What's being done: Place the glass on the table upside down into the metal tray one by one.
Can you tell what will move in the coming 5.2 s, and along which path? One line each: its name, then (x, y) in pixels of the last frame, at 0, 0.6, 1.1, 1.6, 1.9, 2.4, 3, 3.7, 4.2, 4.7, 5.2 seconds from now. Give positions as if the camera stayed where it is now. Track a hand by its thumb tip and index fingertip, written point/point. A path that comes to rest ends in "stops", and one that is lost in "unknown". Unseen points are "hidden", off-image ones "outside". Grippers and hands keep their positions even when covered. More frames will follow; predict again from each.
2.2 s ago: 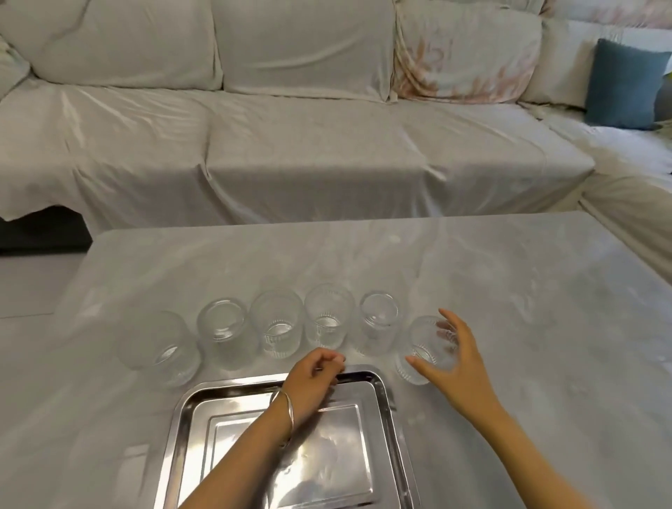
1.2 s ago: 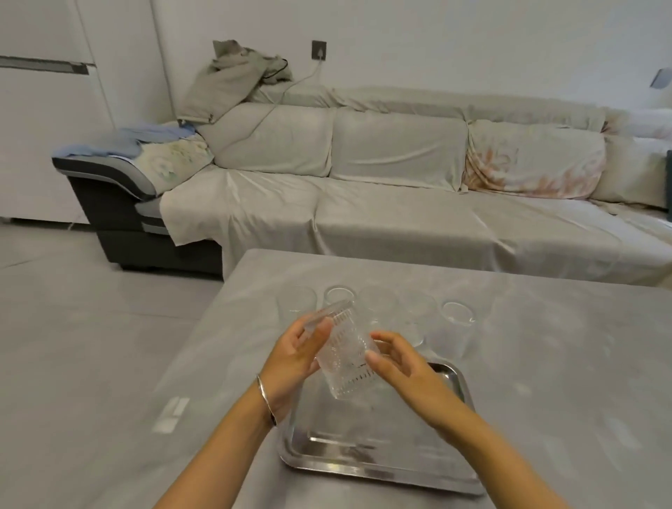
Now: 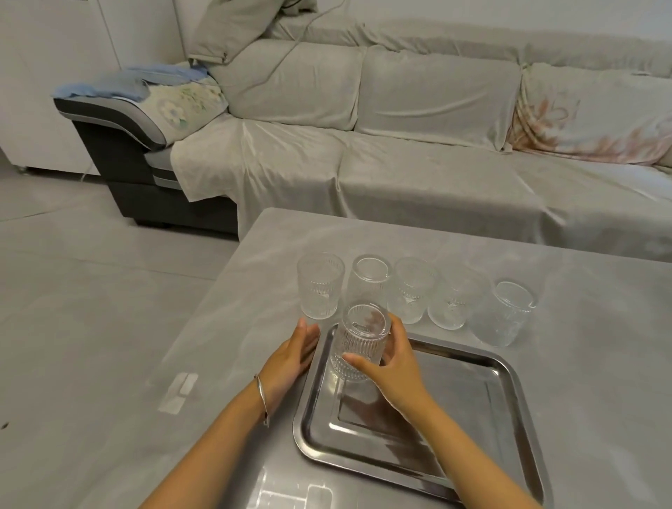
clear ribbed glass: (320, 285) (320, 285) (320, 285) (320, 283) (313, 243) (409, 234) (452, 321) (418, 358) stops
left hand: (306, 320)/(320, 325) (302, 323)/(318, 329) (308, 272)/(291, 255) (338, 281)/(314, 245) (315, 227)/(294, 213) (384, 211)/(392, 215) (377, 326)/(368, 299) (374, 323)/(367, 301) (378, 323)/(370, 299) (352, 260)/(347, 250) (358, 271)/(362, 263)
right hand: (341, 358)/(368, 310) (335, 369)/(367, 311) (360, 276)/(369, 244) (363, 275)/(365, 257) (364, 254)/(369, 229) (445, 253)/(435, 218) (453, 334)/(477, 267) (405, 361)/(423, 299) (400, 359)/(417, 300) (414, 275)/(416, 240) (365, 287)/(367, 254)

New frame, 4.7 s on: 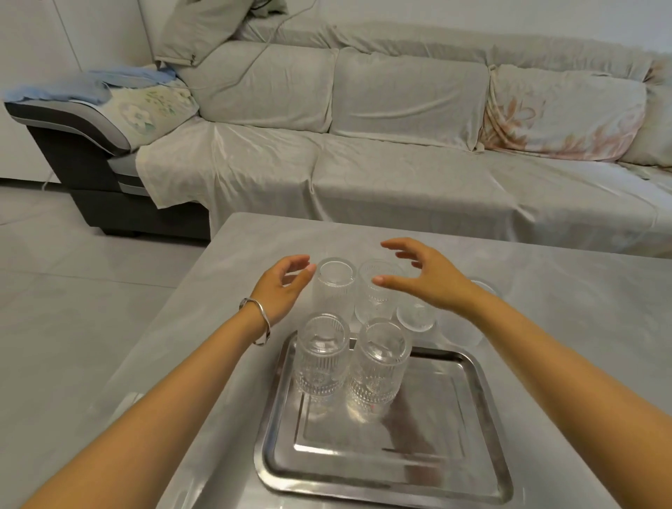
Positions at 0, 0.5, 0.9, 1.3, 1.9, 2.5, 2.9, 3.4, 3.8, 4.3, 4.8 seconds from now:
clear ribbed glass: (335, 288) (333, 287) (339, 256) (413, 259) (455, 353) (438, 368) stops
clear ribbed glass: (469, 314) (469, 314) (469, 314) (469, 314) (469, 314) (469, 314) (469, 314) (475, 310) (494, 294) (461, 272) (337, 364)
left hand: (312, 264)/(309, 254) (321, 275)/(327, 266) (325, 231)/(336, 222) (391, 234)/(406, 219) (401, 356)/(383, 320) (401, 353)/(383, 319) (404, 320)/(384, 292) (401, 283)/(369, 250) (396, 282)/(371, 247) (456, 290)/(440, 242) (341, 379)/(336, 317)
right hand: (373, 278)/(378, 241) (329, 292)/(332, 258) (336, 254)/(340, 216) (422, 255)/(417, 212) (454, 355)/(456, 307) (434, 372)/(444, 326) (470, 338)/(473, 300) (468, 302)/(484, 272) (487, 285)/(512, 250) (478, 268)/(492, 191) (337, 362)/(353, 278)

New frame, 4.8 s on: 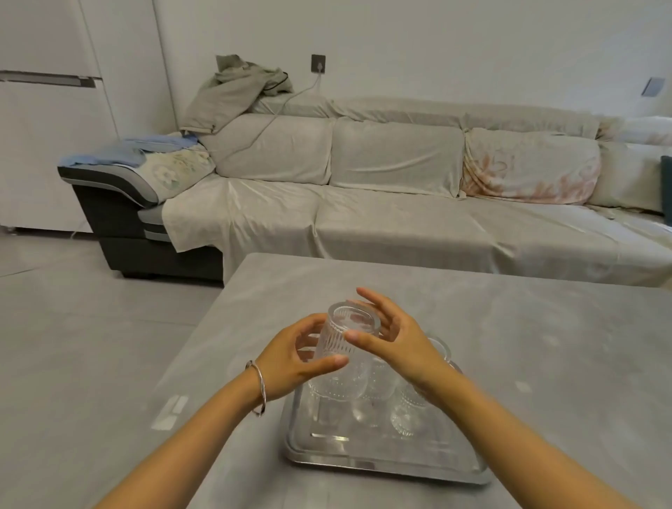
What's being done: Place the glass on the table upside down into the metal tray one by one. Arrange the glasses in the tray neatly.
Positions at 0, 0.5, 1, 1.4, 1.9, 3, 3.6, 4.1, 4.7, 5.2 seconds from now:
clear ribbed glass: (344, 351) (327, 398) (323, 406) stops
clear ribbed glass: (388, 303) (388, 303) (388, 303) (388, 303) (388, 303) (375, 300) (379, 266) (400, 331) (391, 412) (381, 415)
left hand: (348, 356)/(342, 318) (331, 407)/(325, 362) (328, 419)/(320, 374) (312, 389)/(317, 374) (302, 359)/(304, 345) (390, 297)/(370, 272) (360, 246)/(357, 247) (350, 326)/(351, 314) (344, 364)/(341, 335) (344, 366)/(341, 335)
right hand: (345, 338)/(354, 288) (325, 392)/(338, 355) (320, 407)/(333, 364) (327, 406)/(336, 372) (350, 377)/(354, 350) (407, 298)/(417, 279) (399, 262)/(391, 256) (416, 325)/(421, 287) (375, 411)/(382, 355) (359, 422)/(367, 362)

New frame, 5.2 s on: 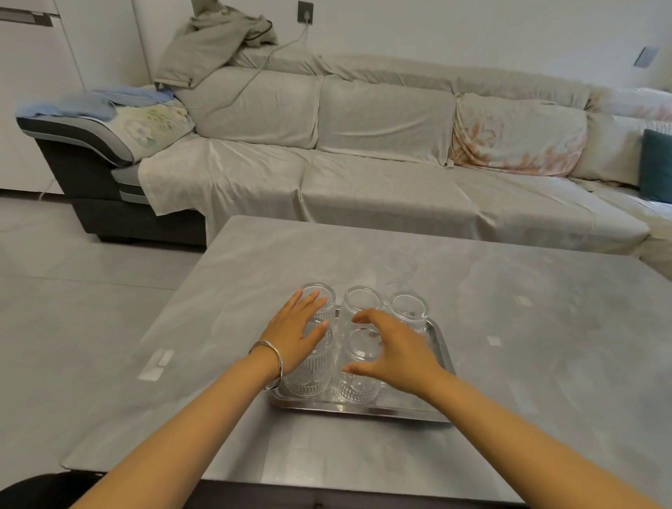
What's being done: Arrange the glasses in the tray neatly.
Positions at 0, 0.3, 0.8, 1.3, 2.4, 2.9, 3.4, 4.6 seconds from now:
clear ribbed glass: (397, 275) (397, 275) (397, 275) (397, 275) (419, 215) (443, 258) (442, 350) (413, 367)
left hand: (327, 320)/(325, 292) (328, 319)/(324, 292) (328, 318)/(326, 292) (366, 255)/(361, 240) (410, 201)/(395, 192) (392, 255)/(388, 248) (373, 336)/(367, 300) (326, 315)/(299, 272)
right hand: (340, 369)/(350, 316) (360, 349)/(365, 321) (364, 347)/(367, 328) (422, 257)/(423, 253) (441, 216)/(420, 220) (470, 245)/(455, 231) (438, 347)/(438, 300) (416, 336)/(427, 299)

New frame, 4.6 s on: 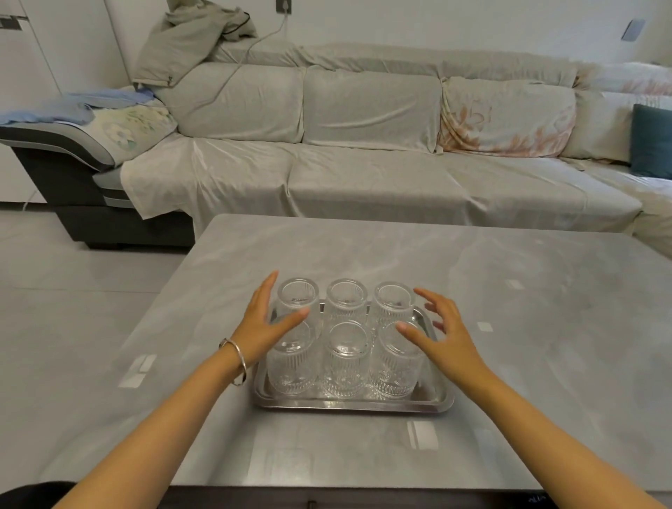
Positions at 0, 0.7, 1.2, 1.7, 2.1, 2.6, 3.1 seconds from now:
left hand: (307, 311)/(279, 268) (310, 322)/(281, 281) (339, 356)/(317, 279) (337, 360)/(315, 281) (336, 362)/(316, 284) (322, 316)/(316, 284) (321, 315)/(315, 283)
right hand: (399, 327)/(410, 288) (385, 330)/(389, 297) (366, 361)/(365, 304) (362, 360)/(363, 314) (362, 365)/(364, 313) (344, 337)/(347, 292) (343, 333)/(346, 293)

